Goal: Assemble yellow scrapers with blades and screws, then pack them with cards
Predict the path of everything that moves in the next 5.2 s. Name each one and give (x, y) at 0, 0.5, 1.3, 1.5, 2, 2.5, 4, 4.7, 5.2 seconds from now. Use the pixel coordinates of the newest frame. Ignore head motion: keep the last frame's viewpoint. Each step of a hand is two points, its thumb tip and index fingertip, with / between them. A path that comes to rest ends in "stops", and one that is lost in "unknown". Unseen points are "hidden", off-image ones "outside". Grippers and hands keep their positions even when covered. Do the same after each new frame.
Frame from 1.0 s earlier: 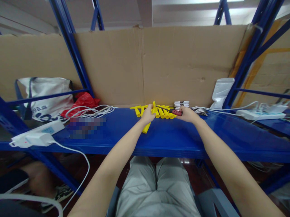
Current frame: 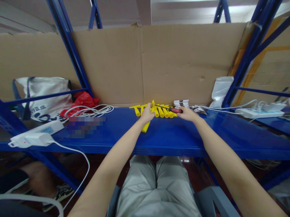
yellow scraper handle: (149, 117) (150, 117) (150, 117) (150, 117) (149, 117) (150, 116) (149, 116) (151, 116) (160, 115)
red and black screwdriver: (175, 110) (175, 110) (175, 110) (175, 110) (175, 110) (176, 110) (175, 114) (172, 119) (172, 119)
left hand: (154, 112)/(154, 106) (154, 112)/(154, 106) (154, 112)/(154, 106) (154, 112)/(154, 106) (154, 112)/(154, 105) (154, 112)/(154, 105) (153, 111)/(153, 104) (155, 111)/(155, 104) (161, 115)/(166, 107)
right hand: (177, 114)/(178, 114) (177, 115)/(178, 112) (177, 114)/(178, 114) (177, 114)/(178, 114) (177, 114)/(178, 114) (177, 114)/(178, 113) (176, 118)/(178, 117) (173, 122)/(173, 121) (168, 108)/(167, 106)

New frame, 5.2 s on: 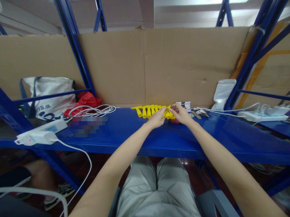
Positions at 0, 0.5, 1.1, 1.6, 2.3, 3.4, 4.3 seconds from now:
yellow scraper handle: (161, 116) (162, 117) (159, 120) (158, 121) (158, 121) (154, 119) (155, 119)
left hand: (163, 117)/(168, 108) (165, 118)/(169, 109) (166, 119)/(169, 112) (167, 120)/(169, 111) (168, 119)/(169, 111) (162, 114)/(161, 107) (161, 114)/(161, 107)
right hand: (170, 109)/(169, 107) (172, 109)/(171, 109) (172, 109)/(170, 110) (171, 111)/(170, 111) (169, 112)/(168, 112) (193, 112)/(191, 113) (195, 116)/(193, 112)

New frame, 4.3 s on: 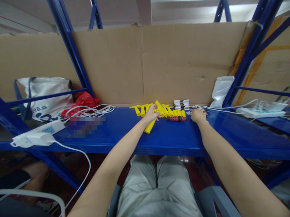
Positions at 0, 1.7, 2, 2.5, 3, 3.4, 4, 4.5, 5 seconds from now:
yellow scraper handle: (153, 118) hidden (169, 106) (159, 107) (160, 110) (160, 112) (161, 113) (161, 115) (160, 116)
right hand: (193, 114)/(192, 110) (205, 103)/(201, 100) (193, 110)/(190, 110) (190, 115)/(185, 114) (191, 115)/(187, 115) (190, 115)/(186, 115) (184, 112)/(184, 111) (184, 112)/(184, 111) (180, 110)/(177, 110)

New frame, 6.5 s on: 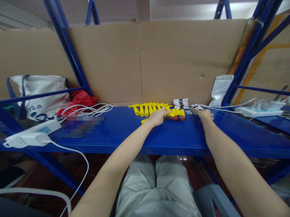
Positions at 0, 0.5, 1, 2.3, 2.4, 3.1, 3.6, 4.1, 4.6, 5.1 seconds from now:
small yellow clamp plate: hidden hidden hidden (176, 112) (176, 111) (185, 109) (182, 112) (182, 112) hidden hidden
right hand: (197, 112)/(199, 112) (196, 111)/(198, 111) (198, 112)/(201, 112) (176, 112)/(169, 109) (177, 110)/(170, 108) (185, 112)/(185, 110) (185, 113)/(183, 114) unknown

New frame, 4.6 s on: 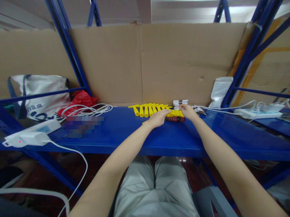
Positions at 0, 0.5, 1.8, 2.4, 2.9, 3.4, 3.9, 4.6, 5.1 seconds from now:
yellow scraper handle: (159, 118) (160, 115) (131, 110) stops
left hand: (163, 116)/(172, 112) (161, 115)/(170, 109) (133, 110)/(134, 108) (131, 107)/(126, 103) (113, 112)/(107, 108) (123, 109)/(120, 102) (131, 112)/(131, 107) (133, 115)/(133, 113) (131, 114)/(129, 111)
right hand: (180, 108)/(177, 108) (172, 109)/(169, 106) (182, 107)/(181, 106) (181, 107)/(180, 106) (180, 108)/(179, 107) (182, 110)/(178, 109) (182, 109)/(179, 108) (181, 110)/(177, 110) (181, 110)/(177, 110)

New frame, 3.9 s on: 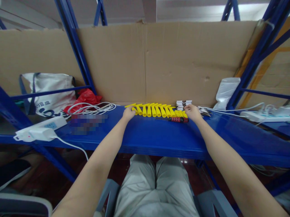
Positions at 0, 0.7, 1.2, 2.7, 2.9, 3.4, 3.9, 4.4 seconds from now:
yellow scraper handle: (133, 109) (134, 109) (133, 110) (135, 105) (140, 102) (165, 107) (162, 111) (152, 115)
left hand: (134, 111)/(134, 107) (136, 114)/(136, 112) (134, 113)/(132, 111) (139, 114)/(139, 109) (141, 111)/(143, 108) (156, 117)/(162, 115) (154, 117)/(161, 108) (155, 115)/(157, 111)
right hand: (186, 110)/(183, 109) (184, 111)/(181, 110) (184, 111)/(180, 111) (183, 112)/(180, 111) (182, 110)/(179, 110) (180, 105)/(179, 105) (173, 109)/(171, 106) (166, 116)/(161, 117)

